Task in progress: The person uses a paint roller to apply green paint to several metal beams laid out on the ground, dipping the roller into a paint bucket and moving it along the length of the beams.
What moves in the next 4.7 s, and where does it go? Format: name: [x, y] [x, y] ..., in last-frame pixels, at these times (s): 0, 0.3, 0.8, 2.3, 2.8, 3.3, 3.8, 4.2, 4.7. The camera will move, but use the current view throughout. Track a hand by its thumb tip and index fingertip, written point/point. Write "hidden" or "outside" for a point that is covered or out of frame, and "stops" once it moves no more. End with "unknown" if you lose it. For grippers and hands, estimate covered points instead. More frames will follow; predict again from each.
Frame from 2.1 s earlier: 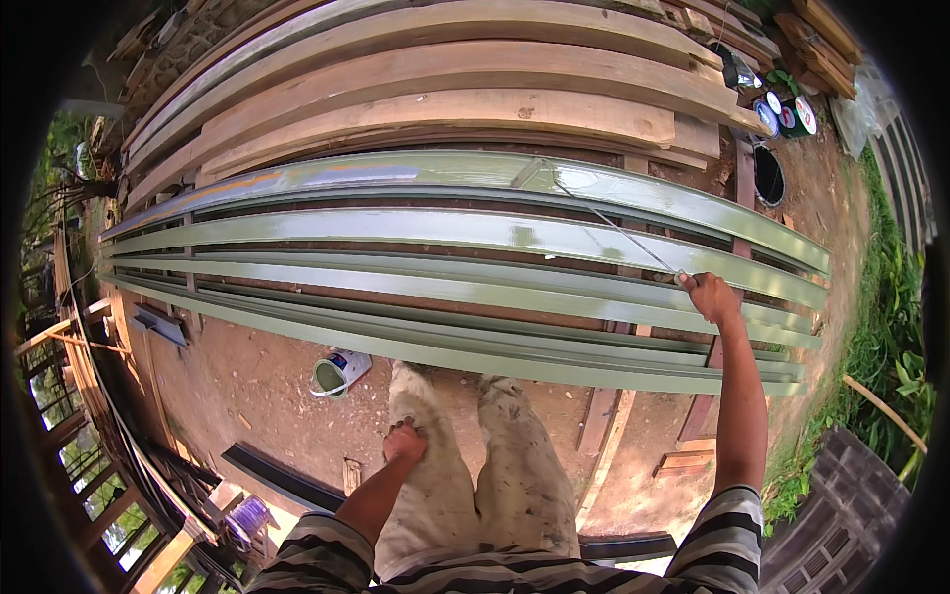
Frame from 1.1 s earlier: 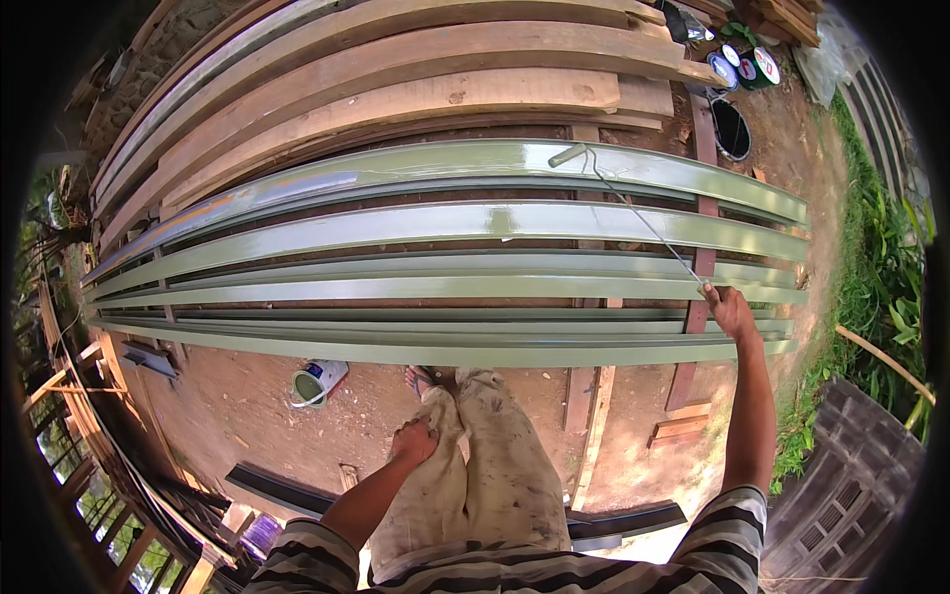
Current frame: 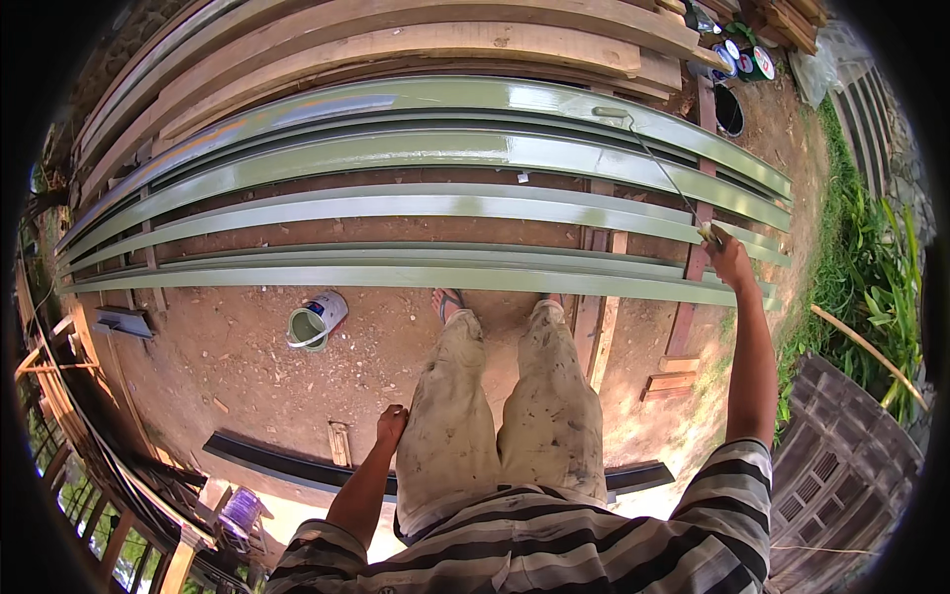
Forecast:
long-handled paint roller: [663, 171] [672, 175] [747, 190] [665, 140] [669, 139] [545, 113] [632, 136] [469, 120] [315, 140]
left hand: [407, 409]/[404, 405] [432, 404]/[429, 402] [474, 403]/[471, 404] [493, 395]/[487, 391] [535, 362]/[504, 355] [522, 363]/[495, 357] [524, 360]/[495, 353] [518, 357]/[490, 351] [506, 353]/[485, 352]
right hand: [706, 241]/[712, 225] [716, 245]/[714, 217] [784, 243]/[780, 224] [734, 187]/[722, 164] [740, 191]/[729, 167] [636, 159]/[619, 133] [710, 195]/[693, 166] [551, 167]/[529, 138] [373, 165]/[358, 146]

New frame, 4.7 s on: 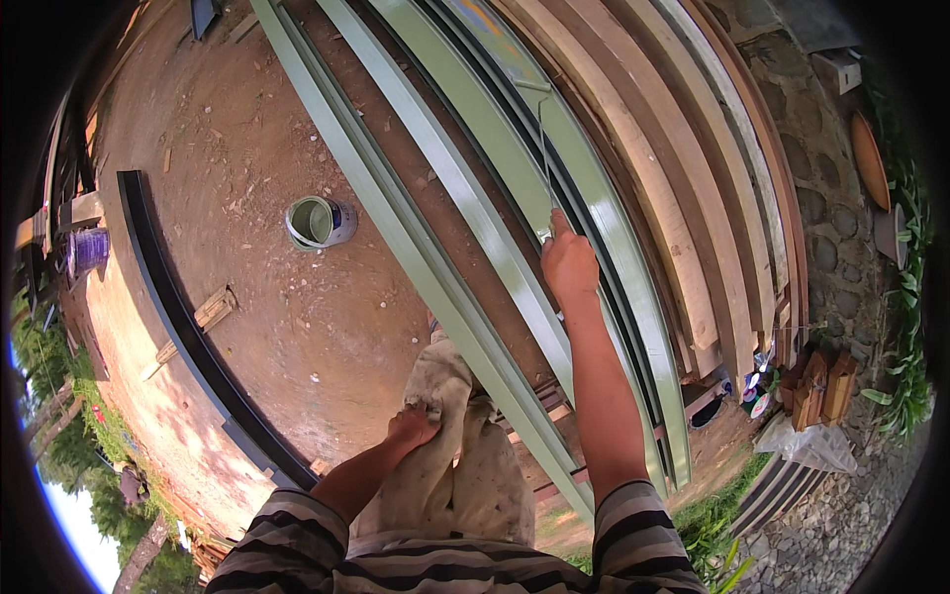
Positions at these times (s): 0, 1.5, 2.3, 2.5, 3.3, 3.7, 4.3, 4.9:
long-handled paint roller: [546, 163] [553, 161] [662, 433] [658, 406] [682, 491] [686, 480] [685, 365] [569, 105]
left hand: [440, 425]/[421, 403] [427, 406]/[410, 385] [441, 426]/[423, 405] [443, 429]/[426, 405] [441, 433]/[427, 409] [440, 431]/[427, 407] [440, 425]/[427, 403] [420, 401]/[405, 383]
right hand: [551, 244]/[558, 214] [542, 244]/[547, 211] [651, 496]/[660, 481] [646, 470]/[656, 454] [673, 539]/[680, 528] [691, 530]/[696, 517] [705, 426]/[706, 407] [626, 166]/[620, 144]

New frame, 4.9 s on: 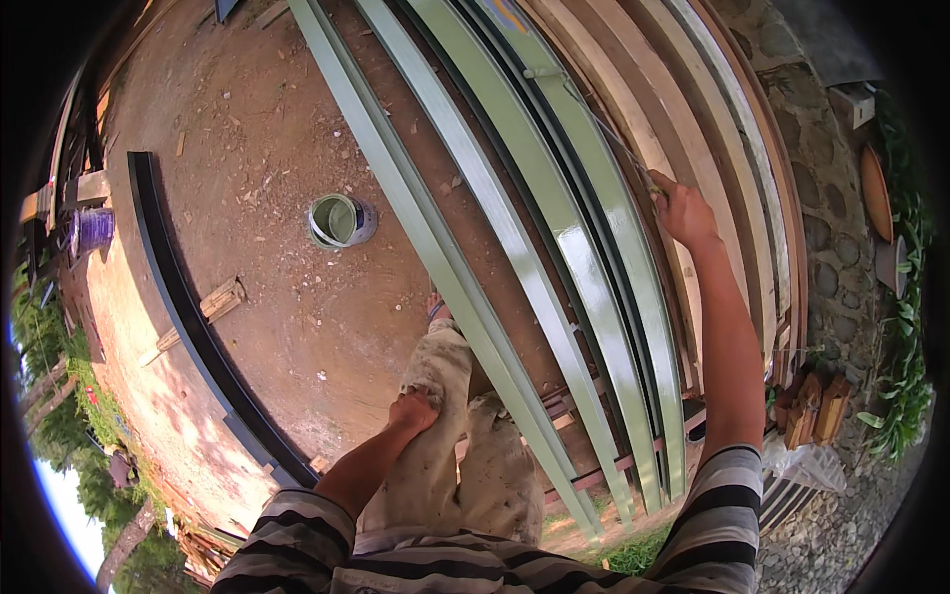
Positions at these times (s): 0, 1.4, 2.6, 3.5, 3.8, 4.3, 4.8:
long-handled paint roller: [609, 131] [677, 350] [668, 331] [526, 46] [559, 77] [641, 246] [681, 398]
left hand: [437, 406]/[423, 388] [429, 396]/[407, 390] [456, 436]/[435, 430] [452, 419]/[436, 417] [450, 418]/[436, 418] [448, 417]/[430, 417] [456, 426]/[432, 422]
right hand: [657, 195]/[653, 173] [702, 418]/[704, 397] [692, 390]/[691, 369] [579, 85]/[574, 67] [628, 127]/[618, 105] [697, 328]/[692, 299] [688, 468]/[695, 449]

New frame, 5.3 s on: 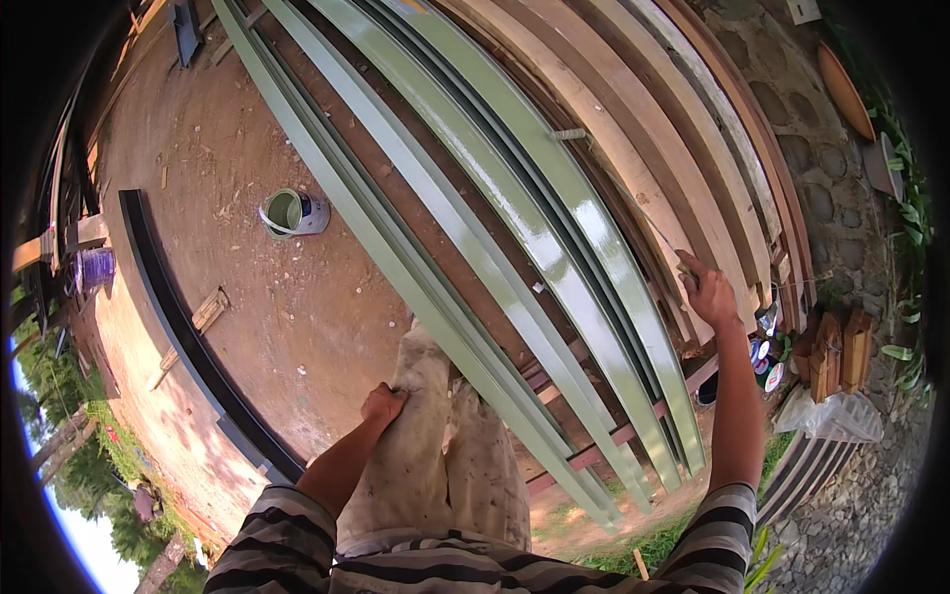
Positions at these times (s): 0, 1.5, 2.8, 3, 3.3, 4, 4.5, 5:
long-handled paint roller: [634, 203] [694, 350] [698, 438] [684, 445] [671, 476] [682, 465] [664, 435] [624, 393]
left hand: [407, 391]/[388, 391] [398, 395]/[380, 394] [397, 395]/[371, 390] [395, 397]/[370, 392] [395, 392]/[371, 388] [390, 393]/[369, 388] [394, 393]/[373, 390] [375, 423]/[365, 412]
right hand: [688, 278]/[682, 252] [735, 418]/[734, 395] [712, 498]/[716, 482] [687, 506]/[694, 490] [642, 525]/[652, 516] [668, 478]/[669, 474] [639, 445]/[646, 440] [586, 460]/[605, 440]

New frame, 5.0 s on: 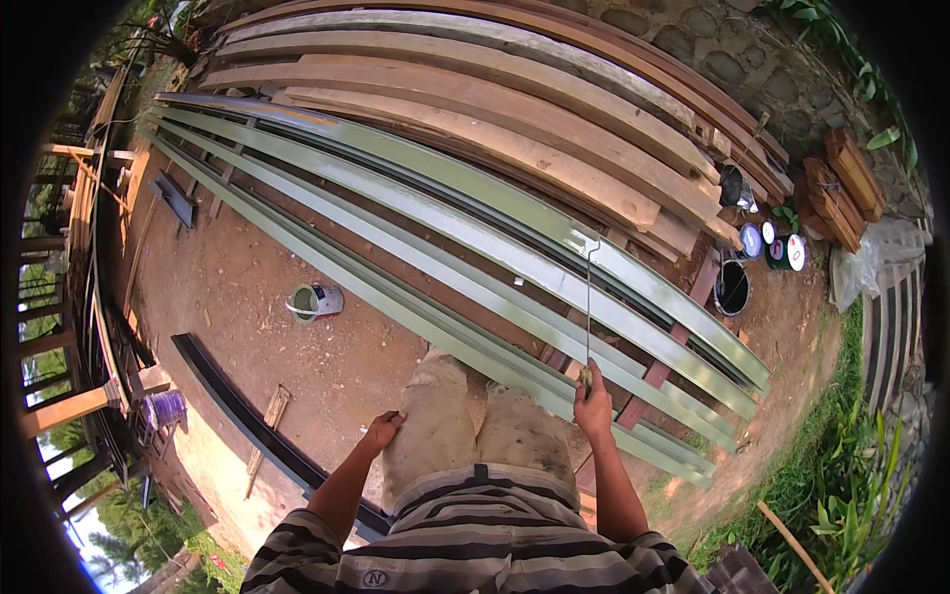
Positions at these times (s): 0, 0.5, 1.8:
long-handled paint roller: [588, 312] [466, 295] [300, 311]
left hand: [404, 415]/[400, 415] [365, 468]/[372, 470] [279, 344]/[287, 345]
right hand: [582, 386]/[596, 362] [498, 370]/[499, 335] [307, 330]/[315, 320]

